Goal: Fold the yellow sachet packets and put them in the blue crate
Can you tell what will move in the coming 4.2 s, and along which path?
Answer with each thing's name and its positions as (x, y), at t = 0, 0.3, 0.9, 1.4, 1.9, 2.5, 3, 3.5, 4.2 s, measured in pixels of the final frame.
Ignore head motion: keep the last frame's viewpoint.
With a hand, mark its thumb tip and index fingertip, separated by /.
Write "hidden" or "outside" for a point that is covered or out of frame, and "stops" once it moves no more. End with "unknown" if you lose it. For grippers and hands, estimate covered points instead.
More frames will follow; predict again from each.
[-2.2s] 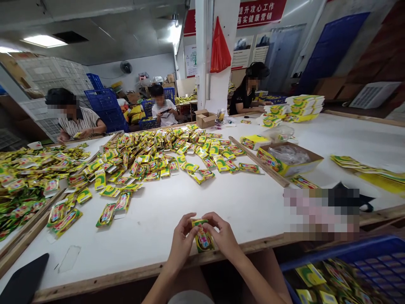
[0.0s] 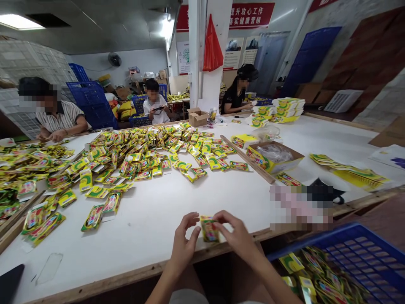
yellow sachet packet: (199, 172) (199, 172) (196, 198) (194, 228) (195, 234) (195, 233) (196, 237) (287, 245) hidden
yellow sachet packet: (190, 176) (190, 176) (129, 207) (145, 208) (145, 208) (145, 208) (145, 208) (145, 210) (198, 231)
left hand: (197, 225)/(197, 216) (198, 222)/(197, 214) (192, 218)/(181, 204) (194, 221)/(188, 212) (189, 222)/(191, 219) (191, 217)/(191, 217) (192, 229)/(196, 224) (163, 209)/(157, 197) (191, 225)/(185, 215)
right hand: (223, 221)/(221, 221) (235, 202)/(232, 198) (195, 195)/(188, 184) (200, 222)/(202, 215) (197, 217)/(195, 215) (194, 216)/(194, 216) (199, 224)/(197, 225) (276, 225)/(277, 222) (195, 219)/(198, 213)

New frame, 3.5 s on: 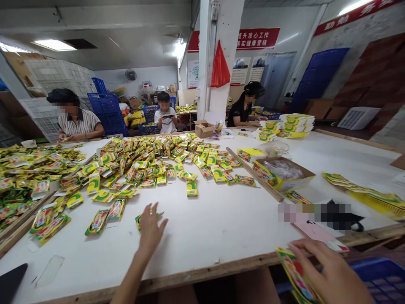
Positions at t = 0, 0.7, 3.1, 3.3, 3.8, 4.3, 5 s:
yellow sachet packet: (147, 220) (199, 247) hidden hidden hidden hidden hidden
yellow sachet packet: (97, 222) (97, 222) (119, 223) (146, 234) (152, 237) (160, 241) (160, 241)
yellow sachet packet: (116, 209) (116, 209) (138, 211) (168, 219) (189, 224) (203, 244) (203, 249)
yellow sachet packet: (103, 196) (103, 196) (118, 192) (146, 203) (162, 207) stops
yellow sachet packet: (126, 193) (126, 193) (142, 192) (167, 196) (178, 195) stops
left hand: (165, 220)/(159, 207) (192, 240)/(187, 229) (133, 197)/(127, 192) (159, 203)/(154, 196) (184, 226)/(188, 208) (200, 243)/(197, 225) (198, 234)/(199, 231)
right hand: (284, 249)/(285, 246) (197, 234)/(200, 228) unknown

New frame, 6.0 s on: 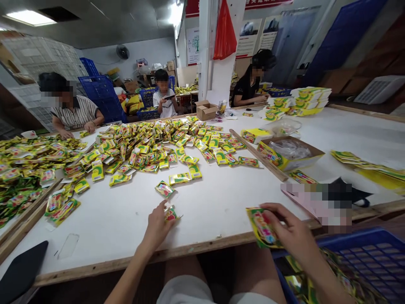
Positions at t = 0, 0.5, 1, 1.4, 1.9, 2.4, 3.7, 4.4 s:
yellow sachet packet: (170, 216) (186, 221) (205, 228) (203, 228) (202, 228) (209, 226) hidden hidden
yellow sachet packet: (263, 227) (315, 254) (147, 184) stops
yellow sachet packet: (165, 189) (165, 189) (165, 189) (165, 189) (165, 189) (165, 189) (209, 226) (205, 227)
left hand: (175, 218)/(170, 202) (184, 212)/(179, 201) (199, 219)/(202, 214) (197, 215)/(193, 204) (198, 212)/(197, 211) (192, 215)/(197, 208) (203, 216)/(205, 217) (202, 212)/(204, 213)
right hand: (264, 215)/(261, 210) (310, 233)/(310, 227) (210, 223)/(207, 213) (207, 213)/(205, 211) (203, 211)/(202, 212) (215, 213)/(212, 215) (211, 215)/(209, 212) (207, 211)/(206, 212)

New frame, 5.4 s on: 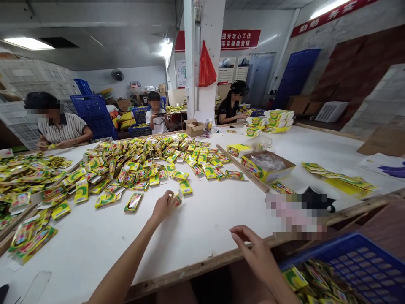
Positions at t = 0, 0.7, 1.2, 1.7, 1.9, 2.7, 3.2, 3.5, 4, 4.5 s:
yellow sachet packet: (134, 202) (134, 202) (134, 202) (134, 202) (134, 198) (186, 238) (186, 246) (186, 244) (236, 249) hidden
yellow sachet packet: (173, 200) (115, 214) (115, 214) (115, 214) (115, 214) (115, 214) (115, 214) (115, 214) (115, 214) (173, 233)
yellow sachet packet: (178, 198) (191, 239) (192, 246) (195, 245) (266, 255) hidden hidden hidden hidden hidden
left hand: (176, 199)/(174, 195) (187, 230)/(185, 222) (188, 228)/(188, 229) (186, 234)/(189, 227) (152, 204)/(144, 195) (184, 236)/(181, 225) (184, 232)/(185, 232) (183, 228)/(184, 228) (150, 214)/(144, 204) (169, 221)/(169, 215)
right hand: (232, 233)/(230, 232) (196, 225)/(194, 222) (191, 225)/(191, 228) (195, 230)/(195, 232) (250, 232)/(254, 233) (194, 232)/(191, 224) (189, 230)/(187, 230) (188, 225)/(187, 228) (236, 232)/(236, 233) (190, 230)/(190, 225)

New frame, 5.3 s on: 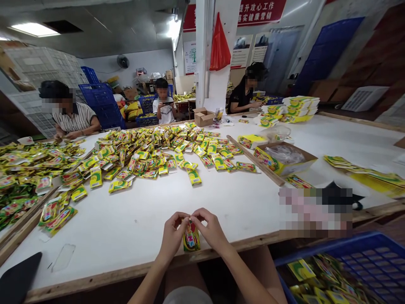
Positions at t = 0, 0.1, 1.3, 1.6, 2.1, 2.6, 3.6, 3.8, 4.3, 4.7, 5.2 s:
yellow sachet packet: (194, 177) (194, 177) (194, 177) (193, 179) (192, 233) (197, 234) (198, 235) (199, 236) hidden hidden hidden
yellow sachet packet: (190, 166) (190, 166) (190, 166) (190, 166) (190, 166) (190, 166) (190, 166) (190, 166) (190, 166) (186, 167) (194, 221)
left hand: (188, 218)/(189, 218) (188, 217)/(188, 216) (185, 223)/(186, 223) (181, 220)/(178, 215) (187, 225)/(183, 215) (191, 219)/(195, 219) (191, 215)/(191, 217) (194, 223)/(196, 220) (195, 223)/(196, 221) (190, 221)/(190, 219) (188, 221)/(182, 210)
right hand: (193, 217)/(193, 219) (192, 216)/(192, 217) (204, 187)/(207, 184) (191, 186)/(194, 180) (196, 223)/(197, 214) (199, 219)/(197, 213) (196, 213)/(195, 216) (196, 219)/(196, 221) (237, 202)/(236, 198) (188, 176)/(188, 168) (199, 224)/(198, 216)

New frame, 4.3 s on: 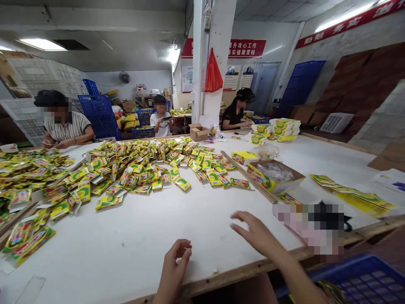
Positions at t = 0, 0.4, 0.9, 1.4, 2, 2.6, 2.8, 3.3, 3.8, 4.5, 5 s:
yellow sachet packet: (182, 184) (181, 183) (190, 246) (197, 266) (194, 264) (252, 268) hidden hidden hidden hidden hidden
yellow sachet packet: (142, 190) (142, 190) (142, 190) (142, 190) (142, 190) (142, 190) (142, 189) (163, 228) (182, 245) (191, 263) (190, 262)
left hand: (190, 247)/(190, 244) (184, 244)/(184, 241) (182, 244)/(176, 230) (187, 244)/(186, 240) (186, 237)/(186, 237) (171, 217)/(170, 209) (153, 194)/(149, 186) (161, 228)/(158, 218) (180, 242)/(175, 227) (185, 241)/(187, 241) (186, 247)/(189, 242)
right hand: (233, 222)/(232, 218) (182, 191)/(183, 183) (194, 247)/(193, 238) (193, 237)/(194, 241) (190, 234)/(189, 238) (246, 245)/(247, 246) unknown

